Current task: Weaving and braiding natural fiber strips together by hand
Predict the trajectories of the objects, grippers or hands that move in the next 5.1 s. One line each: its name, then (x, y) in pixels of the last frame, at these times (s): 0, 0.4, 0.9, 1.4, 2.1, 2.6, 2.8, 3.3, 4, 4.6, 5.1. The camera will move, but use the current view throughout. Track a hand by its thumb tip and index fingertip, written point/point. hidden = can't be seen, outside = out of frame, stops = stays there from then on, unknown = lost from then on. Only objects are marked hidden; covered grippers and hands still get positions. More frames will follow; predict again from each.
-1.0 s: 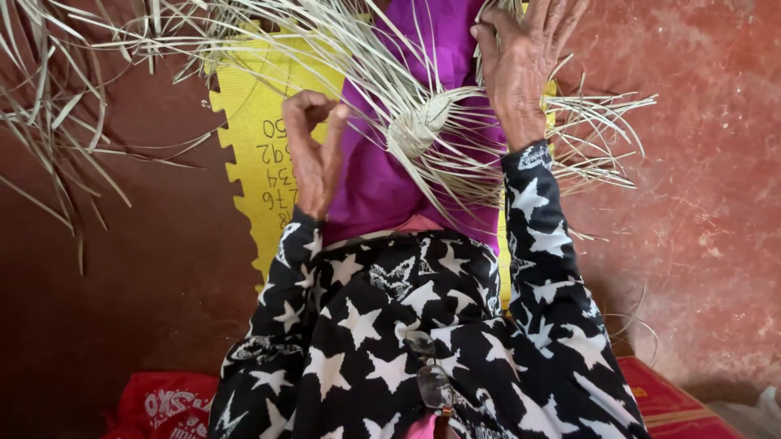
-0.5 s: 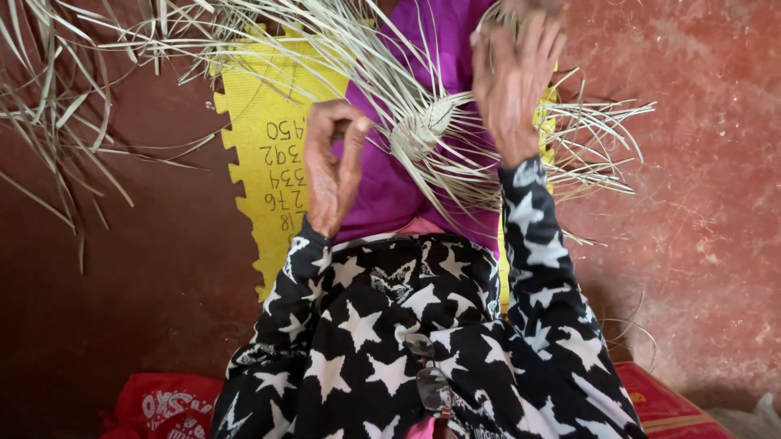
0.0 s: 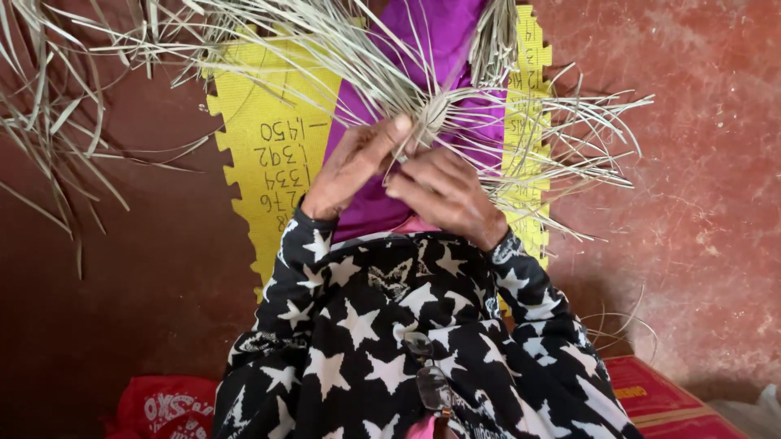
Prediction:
woven palm piece with long loose ends: (425, 122) (425, 122) (413, 125) (409, 127) (402, 126) (400, 127) (395, 131) (393, 132) (400, 132) (399, 138) (403, 145)
single pale fiber strip: (330, 110) (359, 127) (254, 108) (284, 77) (550, 21) hidden hidden hidden hidden hidden hidden
left hand: (400, 129)/(410, 159) (324, 81)/(328, 71) (369, 138)/(373, 127) (382, 122)/(387, 122) (378, 119)/(380, 129) (377, 124)/(380, 133) (373, 123)/(378, 131) (379, 131)/(385, 131) (373, 131)/(379, 133) (379, 134)/(384, 127) (377, 124)/(382, 123)
right hand: (401, 185)/(395, 182) (438, 171)/(428, 164) (409, 121)/(405, 118) (413, 109)/(411, 113) (435, 87)/(497, 74) (401, 138)/(400, 98) (383, 157)/(375, 118) (392, 123)/(359, 103) (386, 121)/(379, 116) (384, 119)/(376, 116) (396, 144)/(388, 135)

